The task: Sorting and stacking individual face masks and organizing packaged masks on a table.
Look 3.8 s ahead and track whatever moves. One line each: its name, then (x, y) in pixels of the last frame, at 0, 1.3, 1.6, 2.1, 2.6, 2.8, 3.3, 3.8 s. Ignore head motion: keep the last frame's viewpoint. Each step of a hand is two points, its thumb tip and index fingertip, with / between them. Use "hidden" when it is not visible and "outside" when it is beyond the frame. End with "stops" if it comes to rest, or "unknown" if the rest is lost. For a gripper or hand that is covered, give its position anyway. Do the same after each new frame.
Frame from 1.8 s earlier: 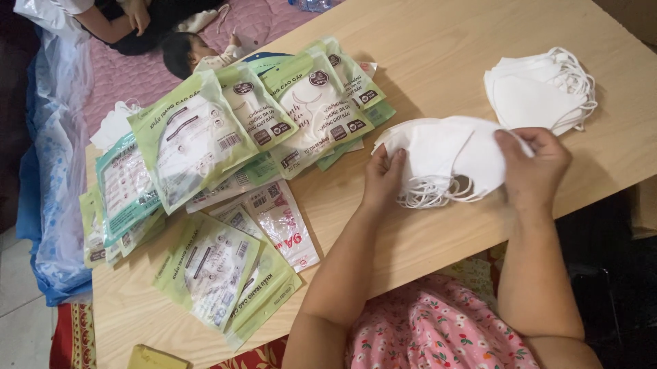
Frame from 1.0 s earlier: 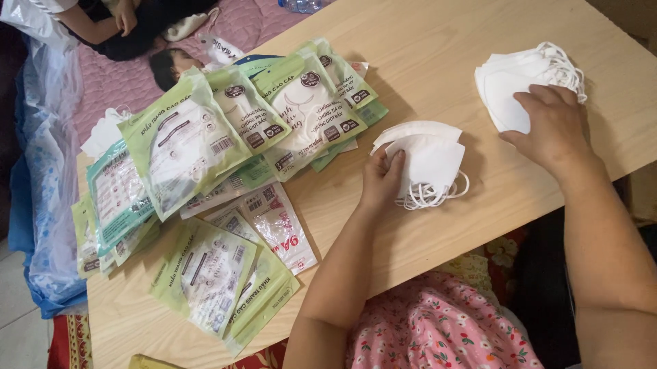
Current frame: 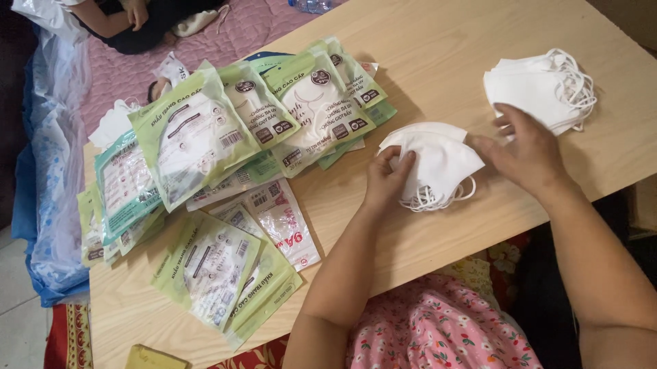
white folded face mask: hidden (448, 161) (452, 160) (428, 161) (438, 164) hidden hidden hidden
left hand: (413, 154)/(412, 155) (410, 153)/(411, 151) (407, 150)/(401, 154) (414, 154)/(397, 127) (411, 157)/(418, 145) stops
right hand: (470, 142)/(498, 104) (465, 160)/(471, 136) (501, 158)/(509, 149) (455, 157)/(461, 148) (527, 139)/(533, 134) (531, 126)/(539, 110) (531, 132)/(541, 126) (525, 134)/(535, 129)

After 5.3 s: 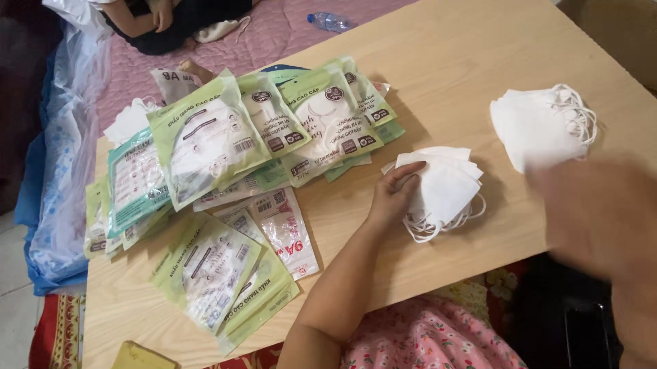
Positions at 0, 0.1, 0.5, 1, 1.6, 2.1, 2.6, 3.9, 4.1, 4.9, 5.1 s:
pile of white face masks: (541, 127) (541, 127) (541, 127) (541, 127) (541, 127) (541, 127) (532, 128) (557, 158) stops
white folded face mask: hidden hidden (532, 134) (509, 146) (445, 191) hidden hidden hidden hidden hidden hidden
white folded face mask: hidden hidden hidden hidden (532, 132) (514, 152) (442, 186) hidden hidden hidden hidden
white folded face mask: hidden hidden hidden hidden hidden hidden hidden (511, 130) (509, 134) (435, 167) (426, 165)
left hand: (417, 178)/(424, 167) (418, 179)/(424, 168) (416, 180)/(422, 169) (415, 171)/(422, 168) (421, 179)/(417, 160) (422, 177)/(427, 174) (418, 182)/(415, 153) (418, 179)/(426, 172) (420, 176)/(427, 172) (416, 171)/(418, 173) (403, 164)/(404, 157)
right hand: (572, 192)/(566, 198) (539, 113)/(528, 93) (529, 133)/(533, 125) (535, 133)/(549, 123) (517, 139)/(535, 110) (514, 131)/(525, 110) (507, 130)/(521, 89) (526, 129)/(546, 116) (526, 137)/(536, 121) (535, 147)/(563, 128) (537, 146)/(555, 134)

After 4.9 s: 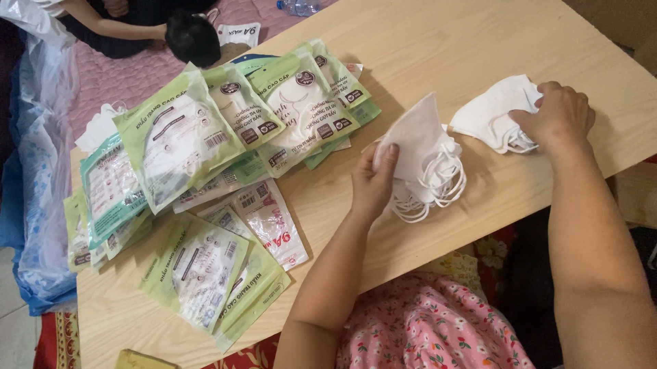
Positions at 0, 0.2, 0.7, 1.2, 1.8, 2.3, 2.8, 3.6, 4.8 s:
stack of white face masks: (421, 164) (414, 160) (423, 170) (420, 171) (412, 172) (396, 158) (422, 186) (420, 182) (414, 174)
white folded face mask: (500, 109) (498, 109) (436, 134) (421, 157) hidden hidden hidden hidden hidden
white folded face mask: hidden hidden hidden hidden hidden hidden (534, 101) (554, 72) (415, 169)
bundle of white face masks: hidden hidden hidden hidden hidden (430, 142) (433, 106) stops
left hand: (394, 149)/(397, 152) (380, 144)/(382, 137) (372, 150)/(379, 139) (398, 156)/(389, 162) (394, 161)/(366, 123) (355, 148)/(325, 120) (395, 175)/(411, 172) (398, 168)/(408, 163) (390, 154)/(393, 155)
right hand: (512, 113)/(538, 91) (514, 112)/(531, 98) (476, 128)/(481, 118) (456, 143)/(465, 138) (426, 150)/(443, 142) (414, 196)/(408, 165) (461, 137)/(456, 95) (583, 80)/(598, 77) (409, 188)/(412, 177)

